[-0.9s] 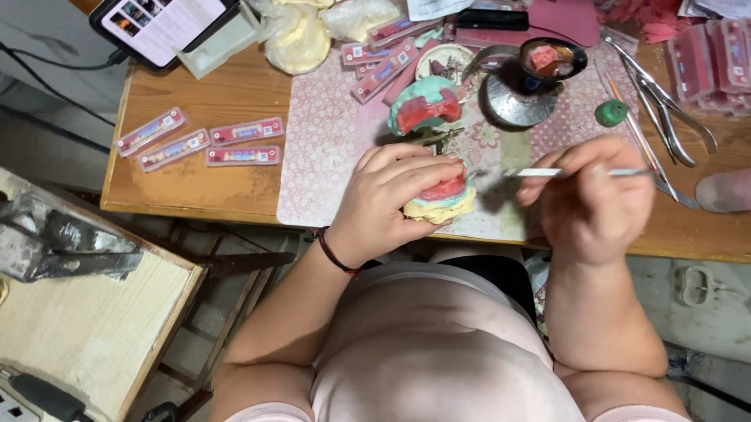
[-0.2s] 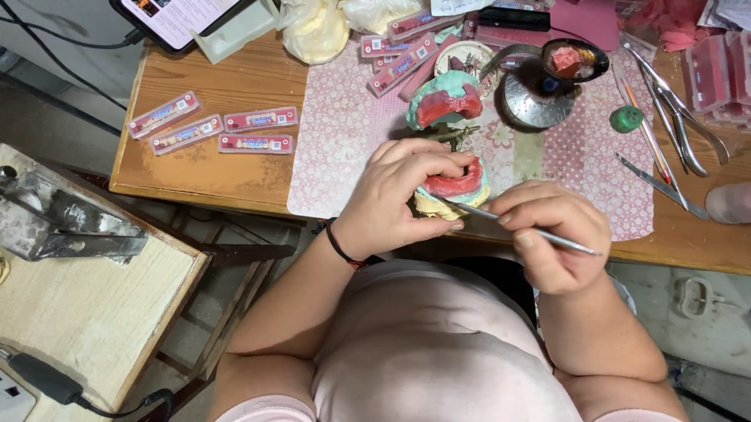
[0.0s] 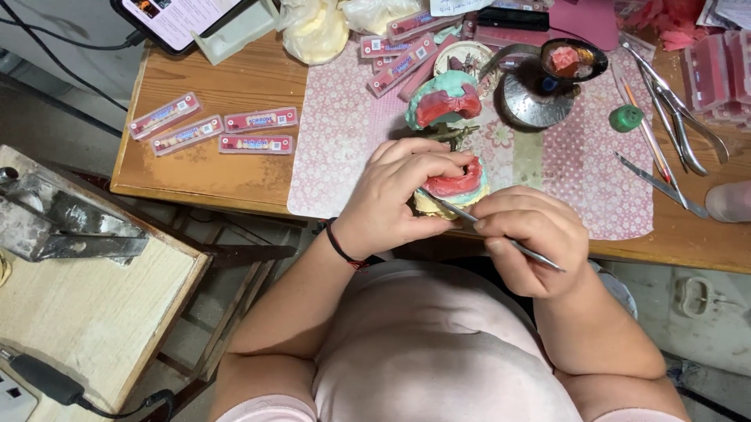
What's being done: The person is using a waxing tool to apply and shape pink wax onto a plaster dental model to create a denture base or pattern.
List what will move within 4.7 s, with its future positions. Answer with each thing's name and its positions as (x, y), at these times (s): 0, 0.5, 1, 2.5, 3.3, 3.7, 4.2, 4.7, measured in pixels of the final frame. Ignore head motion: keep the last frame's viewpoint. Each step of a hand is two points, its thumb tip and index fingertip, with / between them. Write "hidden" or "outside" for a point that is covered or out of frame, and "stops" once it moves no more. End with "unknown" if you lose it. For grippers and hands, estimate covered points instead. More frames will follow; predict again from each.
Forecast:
metal waxing tool: (493, 230) (539, 230) (666, 108) (463, 248) (541, 239) (621, 185) (609, 167) (608, 165)
left hand: (456, 221)/(460, 175) (463, 226)/(460, 175) (450, 226)/(453, 173) (438, 225)/(449, 179) (447, 229)/(448, 180) (445, 224)/(448, 181) (445, 216)/(466, 174) (436, 214)/(462, 176)
right hand: (496, 238)/(484, 228) (530, 238)/(514, 225) (676, 91)/(650, 92) (459, 263)/(451, 246) (551, 246)/(531, 237) (639, 180)/(618, 179) (626, 153)/(606, 163) (627, 150)/(605, 161)

